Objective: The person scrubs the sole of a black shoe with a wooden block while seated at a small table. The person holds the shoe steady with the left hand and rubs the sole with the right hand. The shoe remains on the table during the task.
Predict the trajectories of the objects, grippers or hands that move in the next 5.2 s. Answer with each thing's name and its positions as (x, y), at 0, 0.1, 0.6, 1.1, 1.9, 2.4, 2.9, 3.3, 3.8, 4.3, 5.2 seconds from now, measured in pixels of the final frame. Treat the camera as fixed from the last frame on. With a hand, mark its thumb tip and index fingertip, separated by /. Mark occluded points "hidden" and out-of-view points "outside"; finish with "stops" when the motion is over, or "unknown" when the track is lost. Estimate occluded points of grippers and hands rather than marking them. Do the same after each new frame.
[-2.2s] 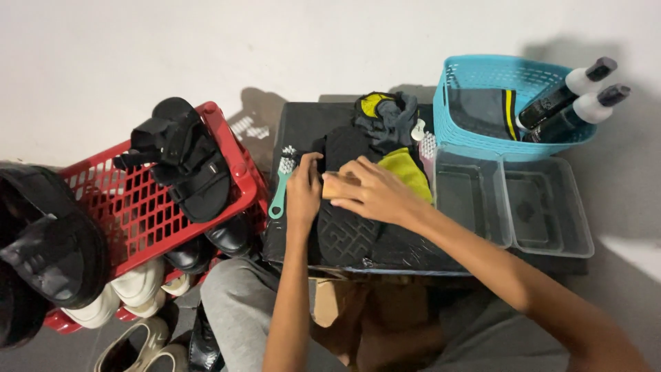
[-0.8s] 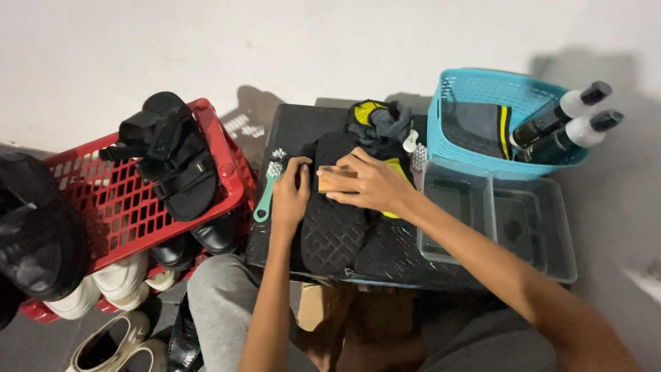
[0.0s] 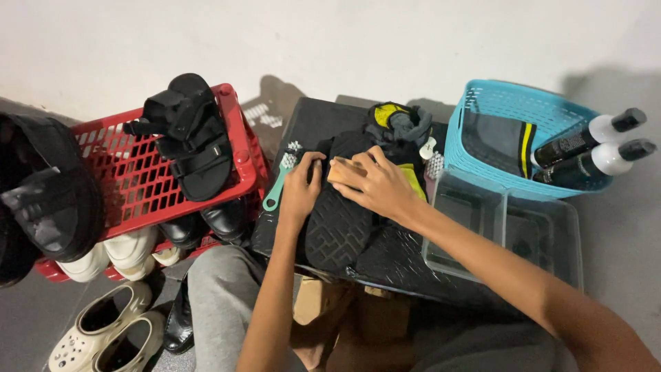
wooden scrub brush: (354, 177) (354, 174) (360, 178) (358, 181) (346, 178) (361, 168) (358, 177) (361, 183) (360, 176) (349, 194) (362, 184)
right hand: (327, 173)/(338, 166) (326, 183)/(338, 169) (341, 192)/(352, 179) (339, 197)/(344, 182) (324, 189)/(341, 175) (339, 178)/(356, 163) (336, 181)/(353, 171) (339, 198)/(349, 179) (335, 187)/(349, 176) (332, 203)/(350, 195) (339, 198)/(351, 190)

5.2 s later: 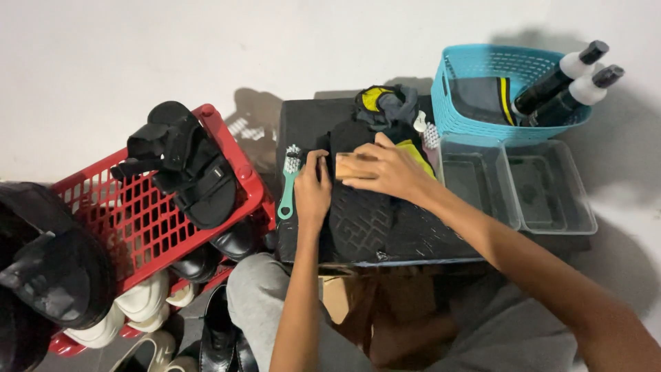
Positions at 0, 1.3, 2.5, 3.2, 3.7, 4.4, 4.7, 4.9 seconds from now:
wooden scrub brush: (362, 167) (380, 165) (372, 160) (369, 160) (371, 150) stops
left hand: (322, 162)/(327, 156) (325, 164)/(332, 159) (324, 156)/(329, 151) (323, 155)/(331, 150) (323, 153)/(328, 142) (310, 143)/(284, 126) (300, 126)/(286, 100) (298, 136)/(304, 101)
right hand: (343, 186)/(353, 176) (395, 191)/(370, 153) (384, 183)/(382, 161) (384, 180)/(374, 158) (385, 169)/(375, 150) (383, 155)/(385, 145) stops

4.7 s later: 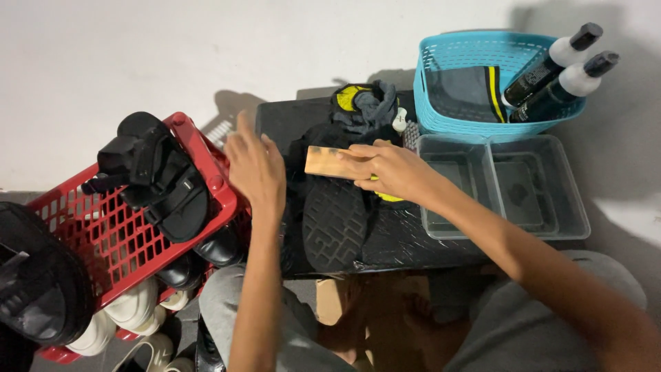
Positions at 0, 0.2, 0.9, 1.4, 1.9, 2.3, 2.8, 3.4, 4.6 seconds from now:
wooden scrub brush: (338, 163) (337, 163) (337, 162) (343, 146) (330, 157) (331, 160) (327, 156) (328, 152) (326, 175)
left hand: (263, 141)/(242, 117) (267, 149)/(268, 113) (278, 156)/(272, 135) (289, 177)/(287, 148) (286, 174)/(287, 149) (284, 174)/(285, 150) (281, 174)/(283, 149) (286, 172)/(286, 148) (289, 171)/(294, 149)
right hand: (347, 169)/(354, 160) (346, 167)/(355, 160) (354, 188)/(346, 170) (356, 167)/(348, 147) (349, 173)/(342, 156) (349, 176)/(332, 154) (345, 173)/(345, 161) (341, 173)/(333, 154) (342, 187)/(325, 168)

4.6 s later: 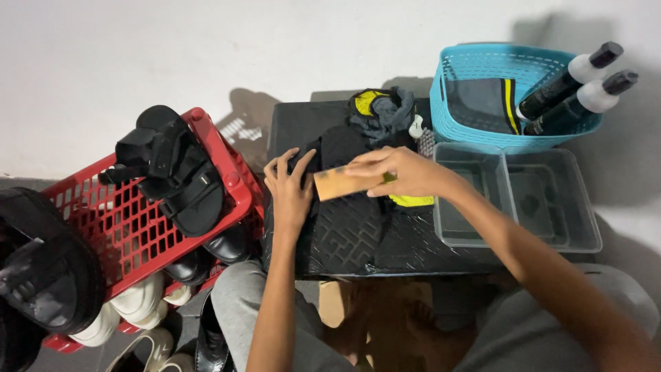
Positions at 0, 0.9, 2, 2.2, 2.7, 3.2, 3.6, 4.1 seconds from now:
wooden scrub brush: (348, 181) (353, 160) (349, 165) (353, 158) (352, 169) (351, 159) (348, 174) (348, 156)
right hand: (364, 194)/(347, 174) (367, 183)/(350, 155) (349, 185)/(341, 161) (351, 178)/(353, 148) (371, 191)/(344, 164) (370, 180)/(362, 157) (362, 195)/(349, 173) (362, 175)/(354, 144)

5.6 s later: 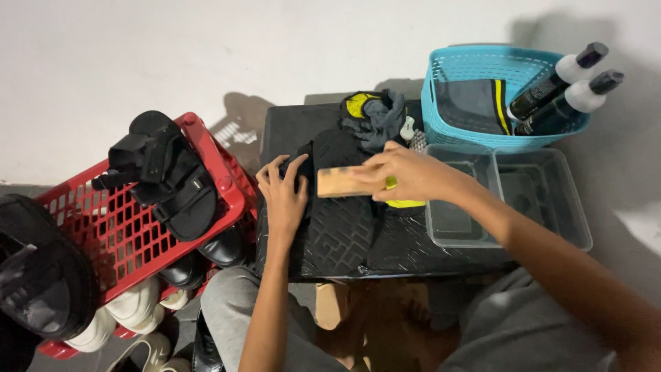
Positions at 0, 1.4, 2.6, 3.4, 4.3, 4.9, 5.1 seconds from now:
wooden scrub brush: (350, 181) (364, 178) (374, 166) (377, 171) (379, 166) (367, 156) (363, 156)
right hand: (374, 201)/(361, 183) (390, 192)/(377, 180) (398, 184)/(376, 158) (395, 179)/(379, 160) (395, 177)/(375, 158) (380, 174)/(371, 160) (372, 165)/(369, 152)

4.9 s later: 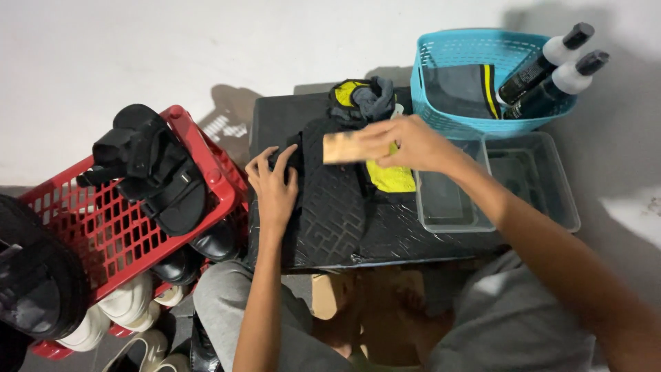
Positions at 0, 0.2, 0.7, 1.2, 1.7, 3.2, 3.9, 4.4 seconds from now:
wooden scrub brush: (356, 147) (352, 147) (337, 161) (334, 165) (340, 164) (332, 162) (335, 152) (339, 158)
right hand: (370, 165)/(360, 151) (361, 156)/(358, 143) (352, 181)/(339, 170) (351, 186)/(339, 171) (356, 185)/(350, 173) (349, 183)/(348, 177) (354, 168)/(351, 164) (362, 175)/(352, 159)

